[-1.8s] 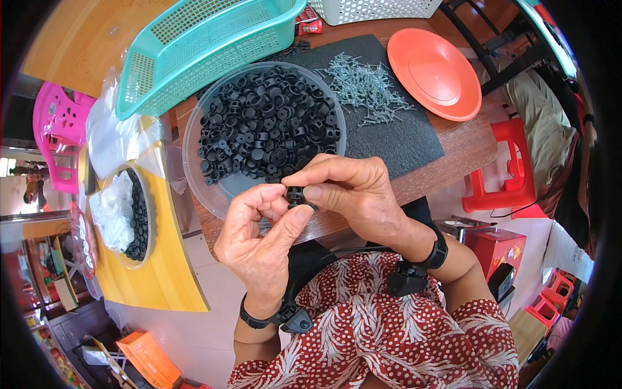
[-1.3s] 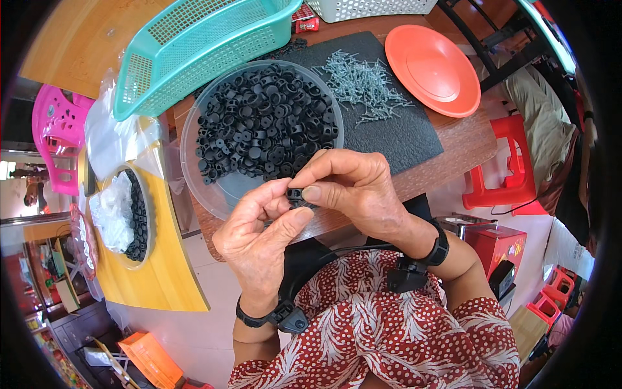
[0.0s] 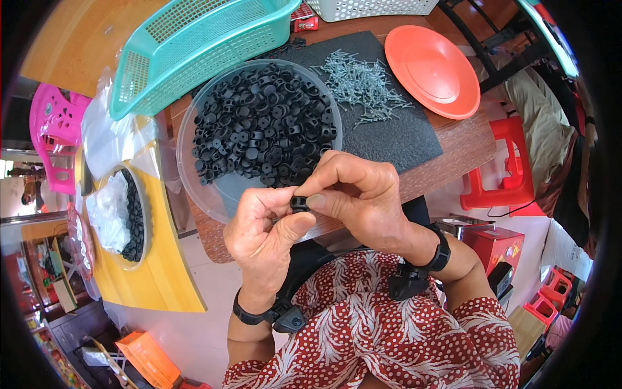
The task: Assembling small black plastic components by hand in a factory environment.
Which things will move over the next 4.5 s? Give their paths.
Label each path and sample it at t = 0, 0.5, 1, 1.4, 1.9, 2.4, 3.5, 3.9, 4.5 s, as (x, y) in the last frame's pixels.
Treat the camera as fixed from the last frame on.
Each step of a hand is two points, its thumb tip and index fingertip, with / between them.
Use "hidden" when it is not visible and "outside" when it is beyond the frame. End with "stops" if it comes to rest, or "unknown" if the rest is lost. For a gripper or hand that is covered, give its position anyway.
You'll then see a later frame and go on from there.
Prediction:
small black plastic base: hidden hidden hidden hidden hidden (251, 194) (280, 204) (285, 205) (285, 205)
left hand: (314, 216)/(289, 195) (314, 205)/(287, 196) (229, 200)/(215, 190) (269, 198)/(261, 188) (255, 201)/(255, 192) (252, 201)/(247, 194) (278, 215)/(268, 190) (287, 216)/(274, 197) (286, 216)/(275, 193)
right hand: (311, 199)/(309, 194) (313, 207)/(311, 196) (358, 11)/(356, 19) outside (382, 86)/(376, 81) (371, 126)/(372, 124) (308, 202)/(309, 199) (307, 206)/(305, 202) (308, 207)/(311, 207)

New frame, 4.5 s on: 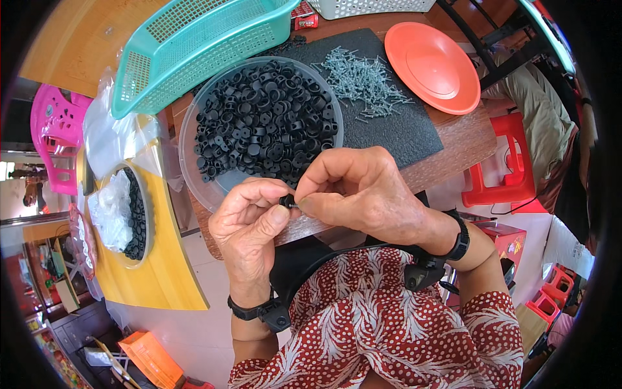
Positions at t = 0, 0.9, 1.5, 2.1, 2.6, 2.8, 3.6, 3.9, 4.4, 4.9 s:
small black plastic base: (287, 201) (291, 203) (290, 206) (278, 195) (274, 191) (271, 191) (262, 188) (261, 192) (274, 196) (278, 194)
small silver screw: (294, 205) hidden hidden (290, 195) (285, 189) (282, 187) (269, 187) (268, 189) (282, 193) hidden
black plastic ring housing: hidden hidden hidden hidden hidden (326, 132) (283, 189) (285, 186) (291, 187) (291, 186)
left hand: (288, 212)/(276, 189) (297, 213)/(282, 194) (286, 208)/(271, 180) (280, 199)/(277, 186) (273, 193)/(268, 182) (269, 194)/(265, 181) (258, 197)/(255, 183) (258, 200)/(253, 181) (274, 206)/(258, 188) (284, 205)/(265, 190)
right hand: (310, 203)/(312, 203) (302, 201)/(301, 194) (307, 209)/(292, 189) (332, 166)/(332, 144) (334, 136)/(329, 122) (333, 141)/(328, 122) (293, 200)/(289, 181) (295, 197)/(290, 178) (303, 188)/(285, 175) (301, 188)/(282, 174)

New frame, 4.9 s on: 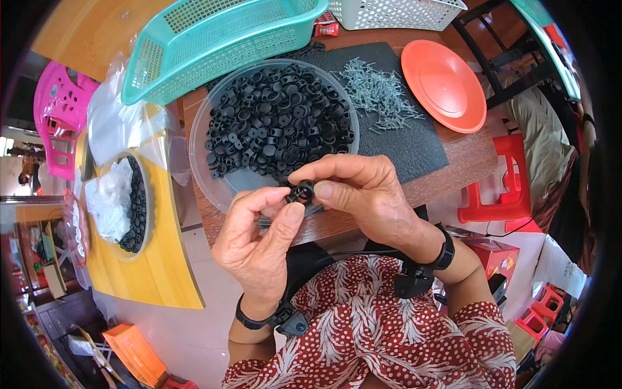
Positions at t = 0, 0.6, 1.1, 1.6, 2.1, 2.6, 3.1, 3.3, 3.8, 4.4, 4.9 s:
small black plastic base: (294, 196) (296, 197) (296, 199) (300, 199) (297, 201) (300, 201) (304, 203) (305, 201) (306, 198) stops
left hand: (298, 207)/(281, 191) (303, 204)/(285, 194) (302, 209)/(286, 198) (309, 210)/(285, 195) (305, 213)/(278, 185) (315, 218)/(290, 184) (315, 212)/(299, 186) (317, 212)/(300, 193) (321, 210)/(298, 199) (317, 207)/(297, 198) (320, 200)/(296, 199)
right hand: (316, 192)/(299, 177) (315, 192)/(299, 178) (314, 192)/(304, 181) (313, 191)/(303, 180) (311, 193)/(302, 188) (311, 192)/(309, 189) (318, 192)/(315, 189) (318, 191)/(316, 187) (320, 187)/(320, 184) (318, 192)/(318, 189) (318, 201)/(323, 193)

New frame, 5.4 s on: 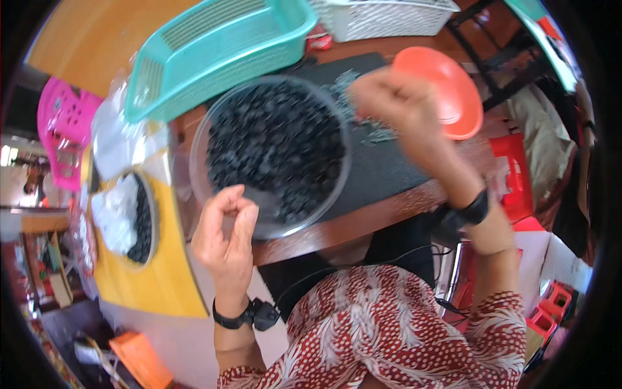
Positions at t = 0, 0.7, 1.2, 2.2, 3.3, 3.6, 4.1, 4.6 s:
left hand: (250, 209)/(238, 192) (277, 215)/(274, 205) (269, 215)/(264, 208) (272, 214)/(266, 206) (290, 215)/(281, 199) (293, 215)/(286, 200) (283, 217)/(278, 199) (290, 212)/(283, 200)
right hand: (361, 93)/(354, 99) outside (403, 67)/(403, 62) (374, 168)/(373, 162) (302, 209)/(301, 199) (306, 206)/(304, 199) (303, 211)/(306, 204) (373, 155)/(376, 149)

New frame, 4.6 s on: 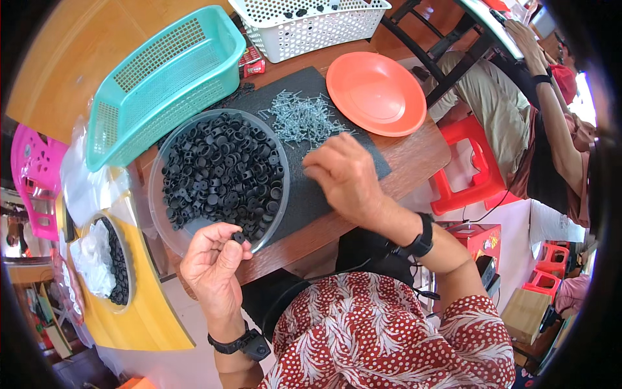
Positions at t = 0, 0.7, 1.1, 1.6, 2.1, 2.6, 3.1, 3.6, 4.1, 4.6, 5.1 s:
small black plastic base: (238, 237) (235, 236) (234, 239) (235, 238) (232, 239) (229, 239) (213, 240) (213, 241) (221, 243) (222, 244) (231, 244)
small silver screw: hidden hidden hidden (246, 228) (236, 237) (227, 237) (220, 237) (220, 236) (227, 239) (228, 242) (238, 239)
left hand: (235, 239)/(230, 228) (229, 238)/(227, 229) (228, 246)/(227, 230) (231, 245)/(227, 227) (229, 247)/(225, 229) (229, 244)/(221, 227) (212, 244)/(203, 234) (213, 246)/(204, 235) (221, 248)/(211, 235) (219, 252)/(212, 238) (233, 249)/(220, 236)
right hand: (313, 169)/(313, 163) (314, 163)/(310, 159) (320, 165)/(315, 164) (259, 225)/(257, 215) (248, 236)/(247, 230) (241, 240)/(238, 231) (274, 237)/(271, 230) (273, 245)/(273, 238) (247, 241)/(245, 230) (245, 240)/(235, 227) (254, 233)/(239, 217)

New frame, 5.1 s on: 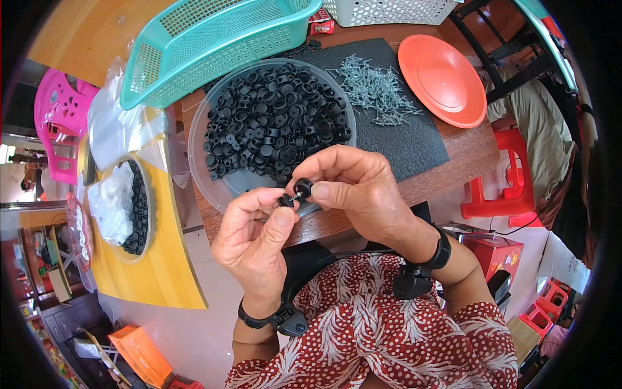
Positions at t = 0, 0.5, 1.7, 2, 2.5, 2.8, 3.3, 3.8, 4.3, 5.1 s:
small black plastic base: (286, 201) (290, 199) (290, 197) (293, 196) (293, 200) (297, 201) (297, 202) (301, 201) stops
left hand: (288, 208)/(273, 191) (294, 207)/(273, 191) (296, 203)/(279, 193) (300, 203)/(281, 191) (303, 210)/(282, 187) unknown

